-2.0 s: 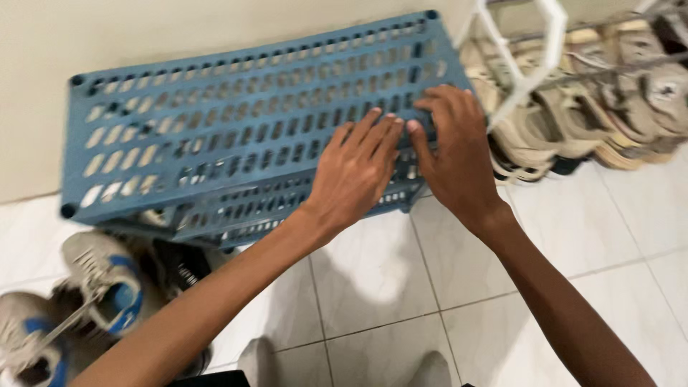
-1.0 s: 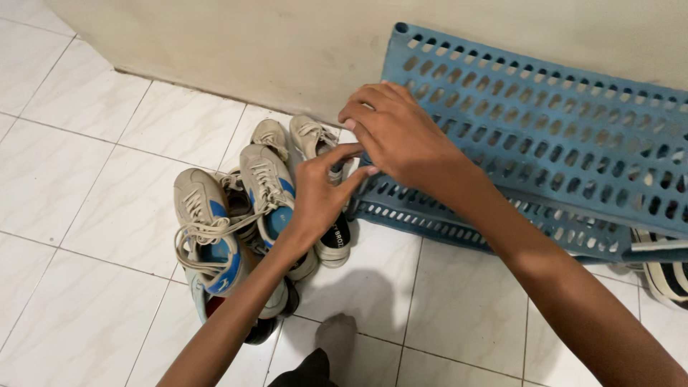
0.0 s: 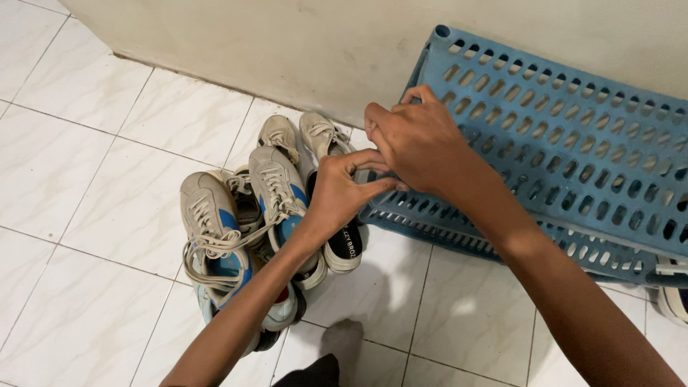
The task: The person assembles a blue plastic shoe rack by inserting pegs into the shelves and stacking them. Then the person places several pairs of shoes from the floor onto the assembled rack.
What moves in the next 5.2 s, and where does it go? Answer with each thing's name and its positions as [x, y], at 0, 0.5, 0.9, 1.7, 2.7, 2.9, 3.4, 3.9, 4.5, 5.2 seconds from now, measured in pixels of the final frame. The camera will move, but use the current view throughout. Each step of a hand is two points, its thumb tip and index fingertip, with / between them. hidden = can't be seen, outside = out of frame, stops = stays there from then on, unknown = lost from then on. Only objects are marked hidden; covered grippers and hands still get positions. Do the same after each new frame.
blue plastic shoe rack: [548, 156] [585, 163] [556, 163] [589, 164] [624, 202] [615, 216] [600, 264] [581, 291] [568, 295] [574, 337]
left hand: [396, 187]/[396, 173] [399, 145]/[391, 122] [435, 121]/[430, 80] [580, 215]/[603, 189] [582, 275]/[597, 267] [561, 291]/[586, 286] [572, 257]/[594, 238] [594, 241]/[586, 214] [578, 249]/[577, 222] [582, 277]/[592, 250]
right hand: [368, 128]/[379, 133] [402, 113]/[401, 103] [544, 142]/[553, 114] [633, 212]/[660, 187] [611, 177]/[649, 155] [608, 176]/[653, 149] [602, 219]/[648, 193] [594, 259]/[644, 230] [578, 274]/[632, 250] [589, 307]/[650, 301]

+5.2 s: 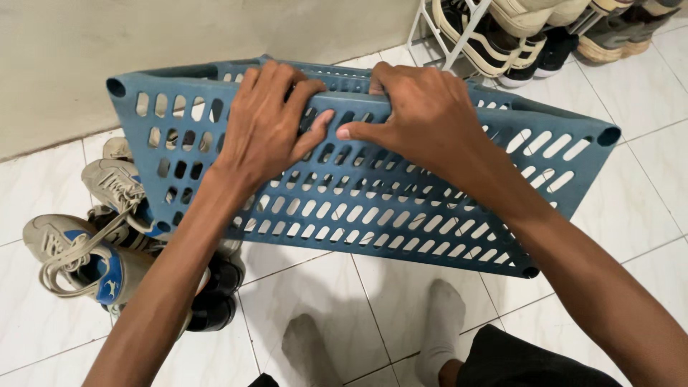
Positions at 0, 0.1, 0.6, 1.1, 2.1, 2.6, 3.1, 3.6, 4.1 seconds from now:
blue plastic shoe rack: [353, 170] [366, 170] [384, 166] [387, 168] [387, 177] [376, 166] [359, 147] [351, 150] [358, 149]
left hand: [330, 116]/[318, 88] [349, 124]/[338, 94] [370, 158]/[361, 128] [343, 210]/[338, 187] [301, 233]/[297, 215] [225, 178]/[200, 172] [228, 180]/[193, 171] [224, 186]/[187, 178] [229, 182]/[194, 173]
right hand: [343, 138]/[381, 102] [358, 149]/[397, 109] [381, 184]/[423, 161] [369, 207]/[387, 199] [351, 171]/[345, 148] [246, 161]/[208, 152] [227, 151]/[221, 151] [226, 160]/[215, 158] [229, 157]/[221, 155]

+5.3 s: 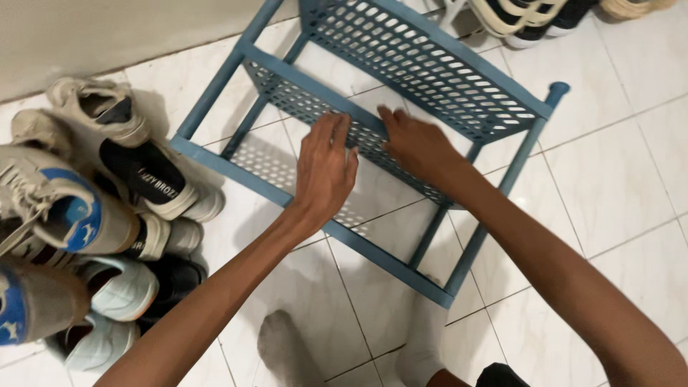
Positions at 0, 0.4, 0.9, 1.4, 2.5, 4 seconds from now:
blue plastic shoe rack: [371, 124] [370, 133] [356, 138] [335, 136] [317, 143] [387, 196]
left hand: [353, 154]/[345, 118] [377, 235]/[371, 204] [386, 285]/[388, 265] [398, 263]/[406, 238] [396, 256]/[398, 232] [447, 312]/[456, 278]
right hand: [388, 148]/[384, 110] [382, 151]/[379, 126] [370, 154]/[365, 129] [380, 159]/[382, 131] [380, 183]/[381, 151] [476, 272]/[456, 261]

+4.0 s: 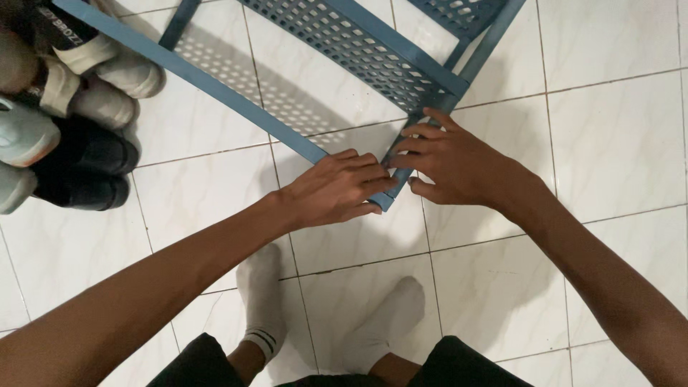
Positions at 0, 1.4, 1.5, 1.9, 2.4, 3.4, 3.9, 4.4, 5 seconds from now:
blue plastic shoe rack: [333, 59] [336, 58] [336, 55] [329, 42] [327, 13] outside outside outside outside
left hand: [370, 216]/[390, 182] [369, 215]/[391, 185] [369, 213]/[394, 182] [349, 189]/[367, 163] [323, 158]/[344, 121] [360, 52]/[376, 5] [339, 165]/[388, 129] [333, 94]/[385, 95] [384, 21]/[450, 21]
right hand: [416, 182]/[398, 165] [415, 182]/[402, 167] [418, 192]/[394, 166] [372, 208]/[385, 173] [380, 178]/[370, 134] [391, 69]/[414, 23] [419, 29]/outside outside [436, 20]/outside

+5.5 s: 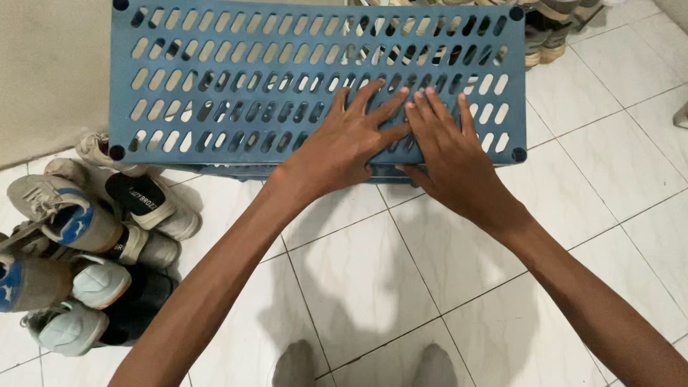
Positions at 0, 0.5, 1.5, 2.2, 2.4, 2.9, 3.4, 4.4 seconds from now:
blue plastic shoe rack: [317, 88] [286, 100] [284, 96] [296, 76] [306, 69] [307, 66] [300, 63] [266, 62]
left hand: [365, 159]/[410, 123] [351, 144]/[383, 93] [382, 136]/[401, 99] [453, 106]/[482, 70] [457, 97]/[483, 63] [448, 93]/[474, 61] [406, 94]/[417, 58] [98, 126]/[58, 105]
right hand: [399, 172]/[411, 108] [387, 133]/[386, 82] [402, 133]/[408, 80] [458, 106]/[458, 90] [453, 100]/[457, 86] [448, 97]/[454, 74] [421, 96]/[437, 50] [127, 134]/[90, 93]

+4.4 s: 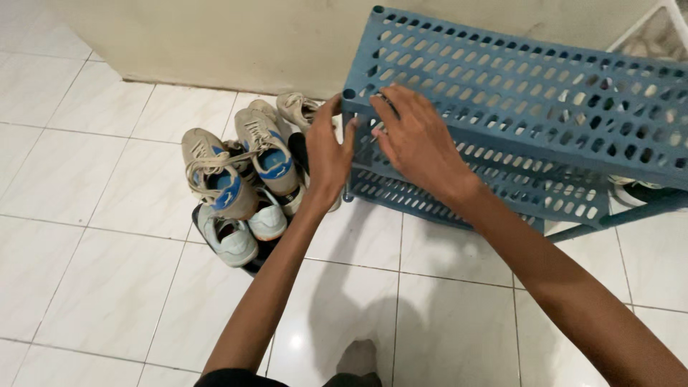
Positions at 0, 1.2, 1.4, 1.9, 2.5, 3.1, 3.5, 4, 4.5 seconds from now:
blue plastic shoe rack: [511, 124] [492, 101] [494, 102] [484, 90] [480, 97] [477, 91] [491, 96] [527, 106] [512, 110]
left hand: [351, 118]/[338, 95] [368, 121]/[363, 97] [370, 123]/[369, 104] [362, 126]/[360, 99] [370, 121]/[366, 99] [364, 126]/[361, 101] [365, 123]/[359, 100] [377, 149]/[371, 130] [440, 189]/[457, 171]
right hand: [376, 134]/[375, 98] [370, 106]/[366, 84] [367, 110]/[361, 82] [365, 111]/[354, 77] [365, 109]/[353, 76] [363, 114]/[353, 84] [366, 116]/[356, 80] [398, 151]/[390, 131] [506, 198]/[503, 184]

